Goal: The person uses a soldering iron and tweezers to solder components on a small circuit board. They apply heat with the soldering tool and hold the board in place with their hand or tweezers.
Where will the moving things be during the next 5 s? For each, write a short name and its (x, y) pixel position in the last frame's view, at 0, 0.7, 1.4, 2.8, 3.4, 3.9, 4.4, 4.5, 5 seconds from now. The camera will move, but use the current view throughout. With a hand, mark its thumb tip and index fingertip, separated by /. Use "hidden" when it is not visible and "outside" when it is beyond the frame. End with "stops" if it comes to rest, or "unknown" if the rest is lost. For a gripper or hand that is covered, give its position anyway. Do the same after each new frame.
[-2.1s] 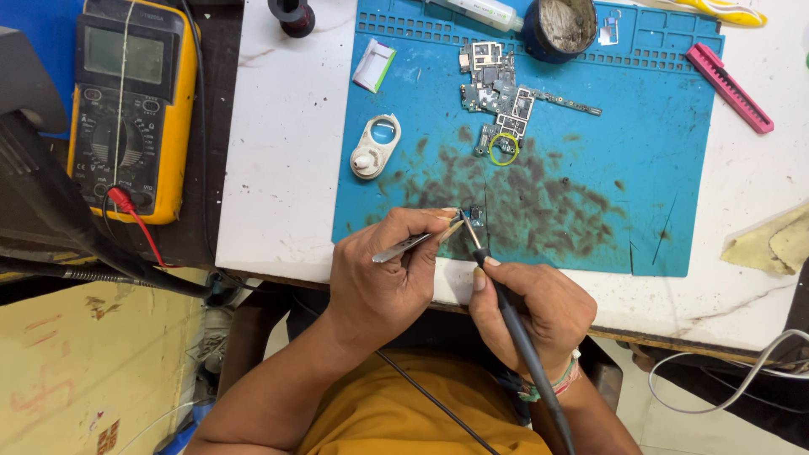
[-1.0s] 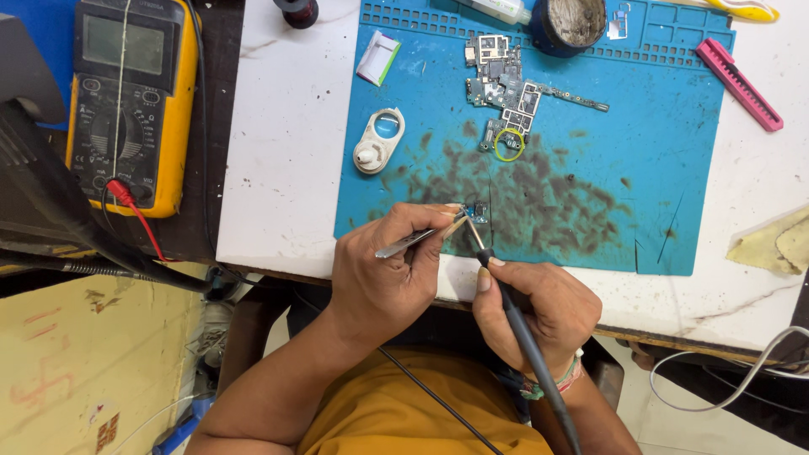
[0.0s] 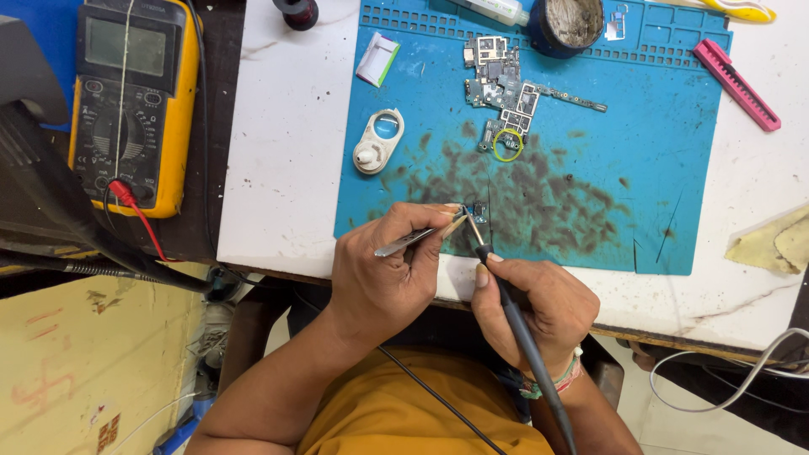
black soldering iron: (520, 327) (503, 308) (514, 290) (528, 336) stops
metal tweezers: (415, 236) (404, 223) (406, 229) (411, 240) stops
left hand: (448, 225)/(439, 217) (438, 218)/(431, 201) (448, 228)/(435, 218) stops
right hand: (485, 269)/(496, 259) (475, 260)/(480, 241) (491, 254)/(506, 216) (493, 286)/(506, 278) stops

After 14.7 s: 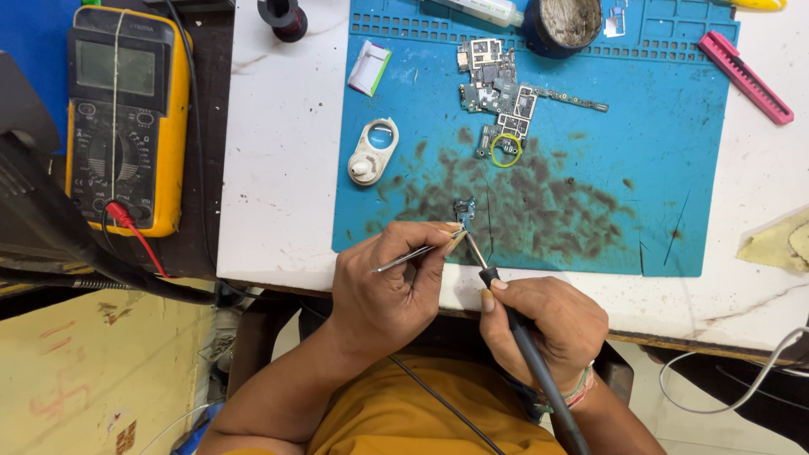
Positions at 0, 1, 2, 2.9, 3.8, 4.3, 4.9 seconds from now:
black soldering iron: (525, 343) (524, 339) (512, 361) (548, 354) hidden hidden hidden
metal tweezers: hidden (414, 254) (408, 256) (464, 138) stops
small blue circuit board: hidden (464, 212) (456, 228) stops
right hand: (491, 290)/(501, 282) (490, 288)/(501, 280) (494, 314)/(490, 298) (506, 348)/(540, 283) (429, 291)/(503, 258) (433, 289)/(494, 272) (433, 288)/(484, 274)

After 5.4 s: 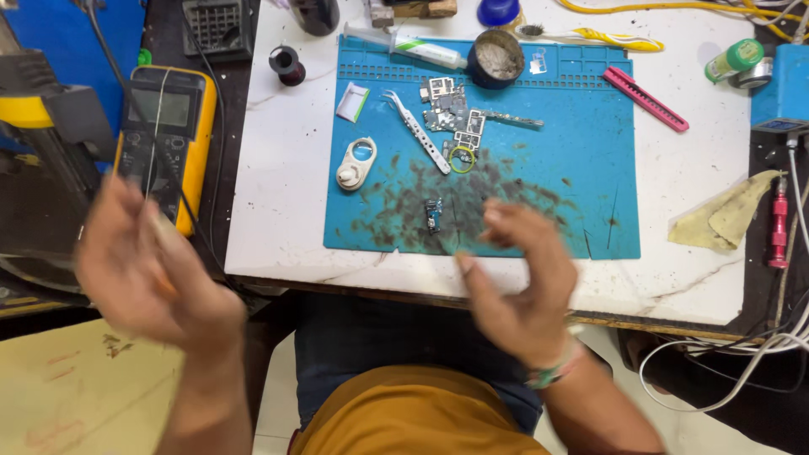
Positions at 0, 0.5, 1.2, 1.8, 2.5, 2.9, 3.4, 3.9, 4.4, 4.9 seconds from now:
metal tweezers: (420, 133) (403, 121) (609, 10) (528, 59) (452, 154) (443, 155) (440, 155) (440, 159) (440, 159) (452, 155)
round tin of flux paste: (496, 59) (496, 59) (477, 69) (388, 155) (395, 158) (395, 157) (395, 157) (395, 159) (397, 159) (393, 153)
left hand: (168, 222)/(143, 198) (381, 152)/(363, 127) (492, 99)/(462, 28) (398, 198)/(378, 116) (410, 194)/(376, 138) (409, 194)/(379, 138) (410, 193)/(379, 137) (410, 193)/(379, 139) (410, 194)/(380, 140) (406, 192)/(376, 128)
right hand: (463, 249)/(491, 208) (408, 135)/(419, 125) (586, 9)/(601, 7) (493, 63)/(499, 44) (435, 163)/(436, 151) (430, 166)/(431, 154) (427, 164)/(428, 153) (426, 167)/(427, 155) (426, 166)/(427, 156) (433, 159)/(436, 151)

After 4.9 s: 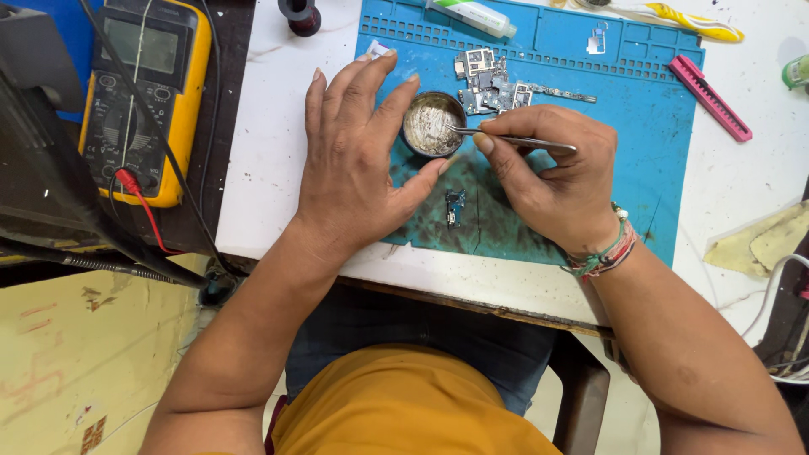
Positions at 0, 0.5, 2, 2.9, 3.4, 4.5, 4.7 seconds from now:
metal tweezers: (516, 140) (524, 218) (516, 235) (519, 236) (517, 236) (550, 221) (542, 210)
black hot air gun with hose: (38, 126) (38, 126) (38, 126) (38, 126) (38, 126) (38, 126) outside
left hand: (442, 169)/(414, 88) (440, 236)/(430, 213) (447, 241)/(440, 215) (448, 241)/(441, 216) (449, 240)/(441, 215) (99, 204)/(67, 195) (58, 184)/(53, 186)
right hand: (483, 136)/(488, 127) (499, 217)/(504, 205) (491, 235)/(494, 222) (493, 233)/(495, 222) (492, 234)/(496, 224) (514, 208)/(515, 194) (516, 200)/(513, 187)

